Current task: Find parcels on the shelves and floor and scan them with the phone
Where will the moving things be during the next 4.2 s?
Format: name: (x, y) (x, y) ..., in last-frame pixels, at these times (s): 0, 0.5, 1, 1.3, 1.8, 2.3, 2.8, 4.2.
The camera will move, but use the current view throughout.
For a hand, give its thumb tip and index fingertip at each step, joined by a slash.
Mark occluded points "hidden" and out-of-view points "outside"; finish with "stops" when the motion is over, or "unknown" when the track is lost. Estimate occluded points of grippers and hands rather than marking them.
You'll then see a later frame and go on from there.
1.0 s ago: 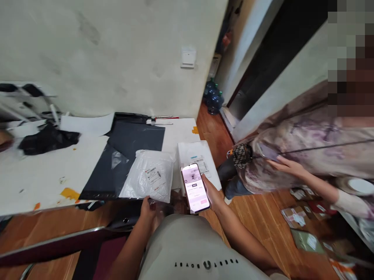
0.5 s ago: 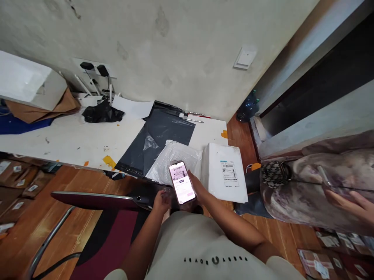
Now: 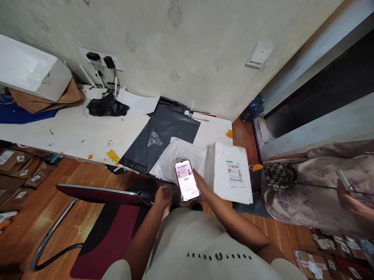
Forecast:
smartphone with lit screen: (187, 180) (189, 183) (202, 187) (211, 188) (224, 188) (229, 192) (226, 187) (228, 189)
left hand: (164, 185)/(167, 186) (173, 171)/(178, 170) (190, 168)/(194, 171) (203, 170)/(202, 174) (217, 208)/(217, 176) (221, 210)/(221, 179) (222, 204)/(217, 173) (223, 206)/(220, 175)
right hand: (193, 169)/(185, 172) (195, 173)/(188, 176) (212, 177)/(202, 179) (222, 180)/(212, 181) (239, 185)/(226, 181) (239, 175)/(231, 176) (233, 193)/(229, 180) (233, 205)/(232, 185)

